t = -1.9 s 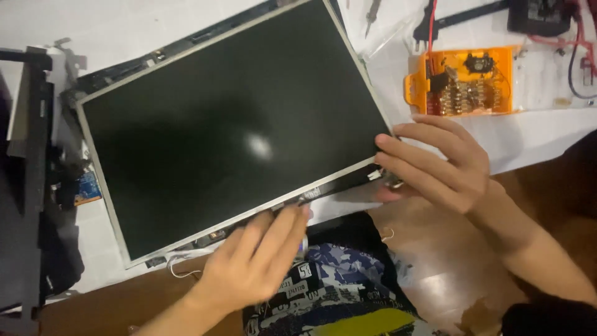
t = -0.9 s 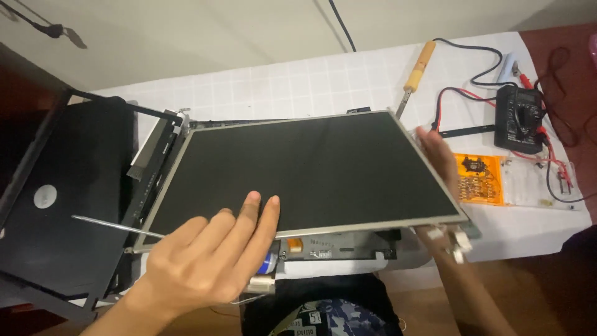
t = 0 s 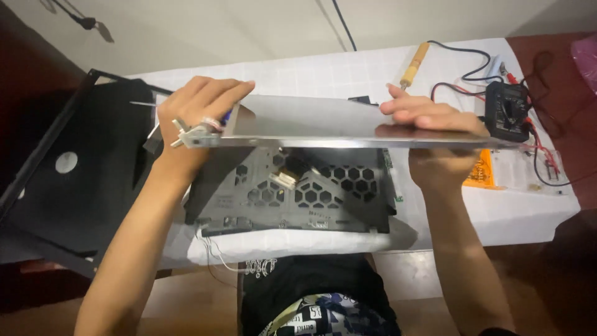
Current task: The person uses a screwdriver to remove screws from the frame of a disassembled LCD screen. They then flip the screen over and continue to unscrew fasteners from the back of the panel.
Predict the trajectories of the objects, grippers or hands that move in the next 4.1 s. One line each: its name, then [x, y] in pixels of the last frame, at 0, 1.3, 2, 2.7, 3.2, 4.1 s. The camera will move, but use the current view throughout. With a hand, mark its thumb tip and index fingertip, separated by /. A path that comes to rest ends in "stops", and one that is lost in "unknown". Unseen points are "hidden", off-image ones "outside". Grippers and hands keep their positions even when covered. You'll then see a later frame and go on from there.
silver-framed LCD panel: [322, 123] [277, 186] [279, 190] [282, 184] stops
blue and grey screwdriver: [201, 112] outside outside outside outside outside
left hand: [230, 93]/[251, 87] outside/[292, 334] outside outside outside outside
right hand: [423, 136]/[418, 123] [323, 219]/[318, 208] [329, 218]/[319, 207] [324, 214]/[317, 209] [325, 215]/[316, 208] [326, 223]/[314, 211]

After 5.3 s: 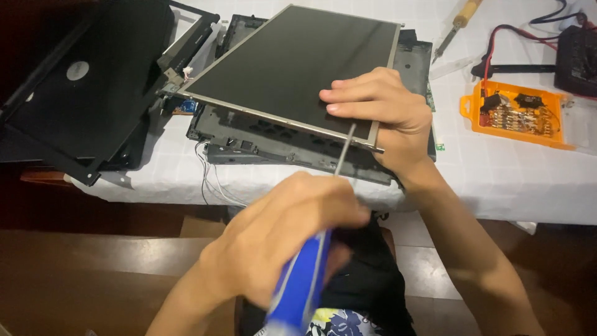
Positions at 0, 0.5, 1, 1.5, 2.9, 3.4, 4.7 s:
blue and grey screwdriver: [314, 243] [274, 240] [279, 246] [286, 247] [251, 214] [252, 221] [291, 229]
left hand: [342, 241]/[359, 218] [315, 259]/[301, 225] [339, 250]/[316, 213] [354, 238]/[296, 221] [285, 217]/[286, 183] [310, 216]/[289, 187] [297, 272]/[315, 250]

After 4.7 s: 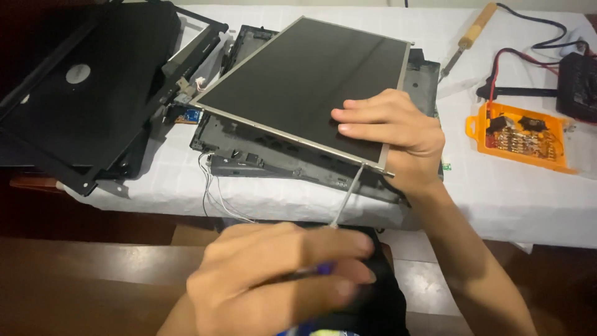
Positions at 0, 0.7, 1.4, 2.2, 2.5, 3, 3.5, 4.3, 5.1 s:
blue and grey screwdriver: [319, 266] [299, 255] [293, 262] [280, 248] [283, 251] [278, 251] [282, 250] [269, 249] [265, 257]
left hand: [330, 319]/[343, 289] [307, 333]/[356, 278] [356, 268]/[299, 266] [249, 315]/[258, 232] [214, 334]/[235, 261] outside/[238, 300] [256, 286]/[250, 308] outside/[211, 275] [255, 314]/[266, 279]
right hand: [358, 135]/[345, 131] [357, 132]/[344, 133] [357, 128]/[342, 134] [365, 125]/[342, 133] [362, 127]/[344, 131] [369, 130]/[339, 133] [374, 134]/[341, 132] [369, 128]/[337, 132] [368, 130]/[332, 134]

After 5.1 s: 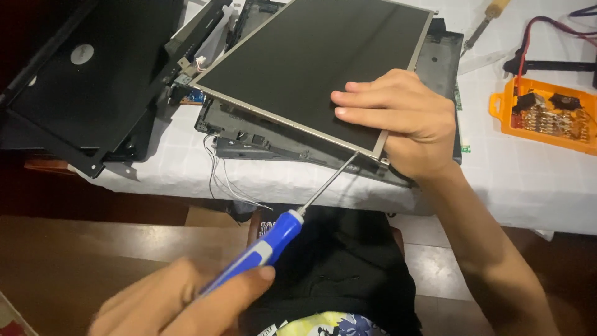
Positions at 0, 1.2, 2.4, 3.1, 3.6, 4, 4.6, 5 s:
silver-framed LCD panel: [325, 58] [319, 61] [319, 66] [316, 66] [311, 64] [307, 62] stops
blue and grey screwdriver: [272, 243] [253, 230] [259, 236] [276, 249] [257, 237] [244, 218] [233, 219] [237, 226]
left hand: [263, 299]/[273, 265] [249, 263]/[239, 213] [261, 259]/[241, 241] [293, 284]/[269, 250] [261, 318]/[249, 269] [255, 260]/[226, 210] [234, 256]/[225, 220] [262, 289]/[252, 236]
right hand: [383, 110]/[344, 115] [381, 107]/[347, 115] [341, 151]/[355, 145] [336, 152]/[343, 150] [330, 152]/[336, 142] [348, 141]/[346, 132] [322, 142]/[324, 139] [322, 140]/[323, 139]

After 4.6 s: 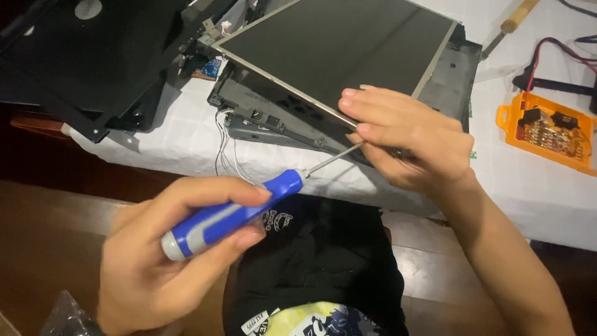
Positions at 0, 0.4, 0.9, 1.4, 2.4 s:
blue and grey screwdriver: [263, 198] [268, 205] [277, 212] [275, 217] [280, 219]
left hand: [262, 236]/[256, 198] [290, 271]/[282, 217] [294, 281]/[290, 230] [302, 264]/[254, 211] [305, 253]/[267, 217]

